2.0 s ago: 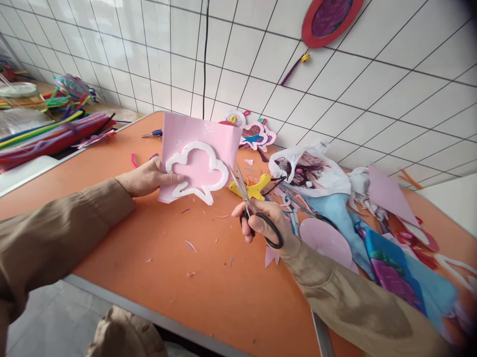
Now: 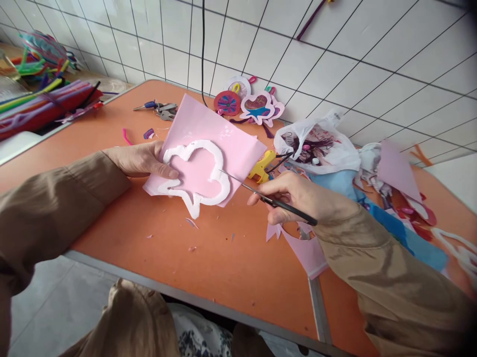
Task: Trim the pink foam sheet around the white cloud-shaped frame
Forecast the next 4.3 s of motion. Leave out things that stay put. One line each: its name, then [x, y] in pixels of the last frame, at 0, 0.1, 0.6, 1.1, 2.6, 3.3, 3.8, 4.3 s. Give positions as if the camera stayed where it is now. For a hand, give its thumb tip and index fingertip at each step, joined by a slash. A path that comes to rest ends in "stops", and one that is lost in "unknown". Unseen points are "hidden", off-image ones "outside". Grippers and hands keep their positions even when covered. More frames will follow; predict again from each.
pink foam sheet with white cloud frame: [201, 159] [201, 158] [198, 154] [198, 155] [197, 154] [196, 133] [208, 146] [210, 147]
black-handled scissors: [268, 199] [270, 199] [278, 198] [278, 199] [282, 201] [270, 180] [262, 182] [259, 180]
left hand: [183, 178]/[189, 174] [183, 177]/[188, 173] [184, 177]/[187, 174] [183, 178]/[184, 176] [184, 174]/[187, 171] [186, 155]/[184, 157] [194, 170]/[191, 171] [197, 172]/[192, 175]
right hand: [258, 226]/[251, 211] [261, 225]/[251, 211] [267, 220]/[260, 208] [270, 218]/[264, 210] [275, 227]/[272, 216] [267, 203]/[252, 190] [254, 199]/[241, 192] [244, 198]/[236, 190]

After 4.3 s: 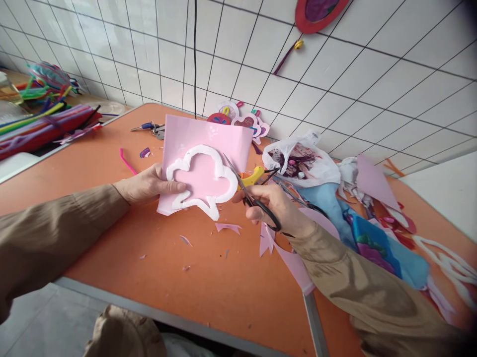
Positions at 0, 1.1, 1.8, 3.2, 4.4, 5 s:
pink foam sheet with white cloud frame: [203, 167] [202, 165] [200, 165] [194, 162] [191, 175] [191, 186]
black-handled scissors: [250, 196] [247, 195] [250, 200] [248, 200] [278, 212] [270, 224]
left hand: [191, 190]/[186, 193] [187, 189]/[186, 190] [183, 189]/[187, 186] [180, 188]/[179, 185] [172, 199]/[176, 196] [174, 208]/[177, 205]
right hand: [235, 214]/[230, 205] [236, 214]/[232, 206] [243, 224]/[236, 213] [237, 219]/[235, 211] [276, 241]/[263, 227] [263, 251]/[262, 239]

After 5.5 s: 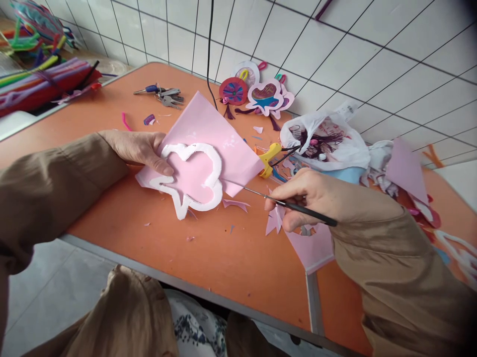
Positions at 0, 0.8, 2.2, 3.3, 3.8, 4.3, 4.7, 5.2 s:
pink foam sheet with white cloud frame: [198, 157] [198, 157] [204, 132] [213, 140] [220, 144] [224, 149] stops
black-handled scissors: [282, 203] [285, 206] [285, 194] [264, 175] [258, 176] stops
left hand: [176, 180]/[185, 173] [174, 182]/[183, 176] [188, 160]/[193, 152] [197, 164]/[195, 166] [207, 170]/[201, 170] [207, 173]/[210, 168] [206, 174]/[206, 171] [205, 174]/[202, 175]
right hand: [272, 232]/[271, 216] [273, 233]/[272, 221] [287, 236]/[269, 207] [258, 193]/[246, 185] [235, 185]/[249, 185] unknown

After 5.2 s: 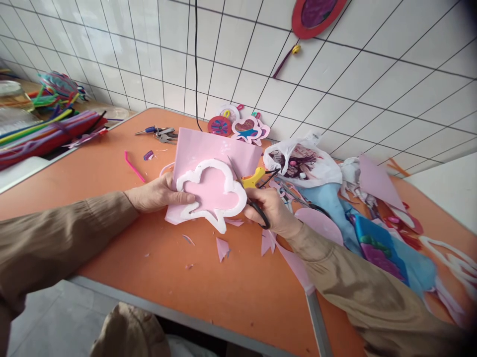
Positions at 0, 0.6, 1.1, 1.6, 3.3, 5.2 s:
pink foam sheet with white cloud frame: [212, 179] [208, 179] [203, 184] [202, 179] [207, 208] [203, 224]
black-handled scissors: [249, 199] [249, 198] [254, 204] [260, 202] hidden [271, 224]
left hand: [201, 203]/[198, 203] [195, 203]/[195, 195] [191, 206]/[193, 200] [187, 197]/[193, 194] [191, 225]/[188, 227] [186, 240]/[182, 242]
right hand: [235, 204]/[235, 209] [240, 210]/[239, 213] [244, 218]/[244, 216] [257, 221]/[251, 217] unknown

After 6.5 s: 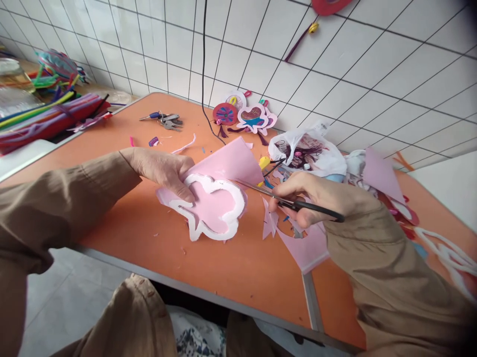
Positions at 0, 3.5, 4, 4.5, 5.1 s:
pink foam sheet with white cloud frame: [213, 193] [224, 186] [226, 181] [233, 158] [216, 167]
black-handled scissors: [286, 202] [295, 196] [296, 195] [307, 174] [282, 177]
left hand: [199, 210]/[182, 206] [218, 203]/[193, 194] [225, 184]/[216, 175] [213, 170]/[219, 148] [215, 187]/[213, 182]
right hand: [292, 235]/[273, 214] [284, 222]/[305, 213] [281, 219]/[277, 205] [325, 206]/[282, 188] [281, 198]/[264, 187]

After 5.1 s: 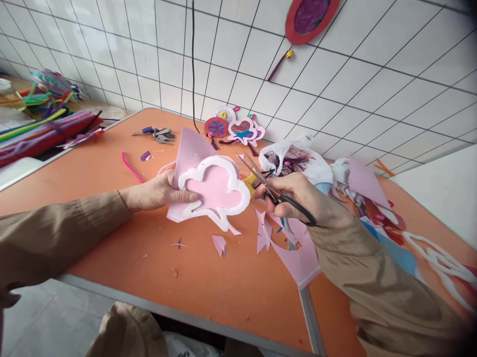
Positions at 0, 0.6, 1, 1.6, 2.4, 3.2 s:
pink foam sheet with white cloud frame: [207, 182] [209, 182] [205, 175] [207, 179] [202, 171] [204, 173]
black-handled scissors: [271, 190] [256, 197] [255, 183] [252, 184] [248, 186] [241, 196]
left hand: [206, 203]/[205, 197] [203, 200]/[202, 199] [202, 188]/[199, 190] [200, 189]/[201, 189] [204, 182]/[200, 184] [204, 186]/[202, 180]
right hand: [270, 213]/[256, 200] [257, 215]/[248, 210] [250, 185]/[242, 196] [246, 178]/[241, 203] [235, 185]/[237, 191] [223, 192]/[227, 197]

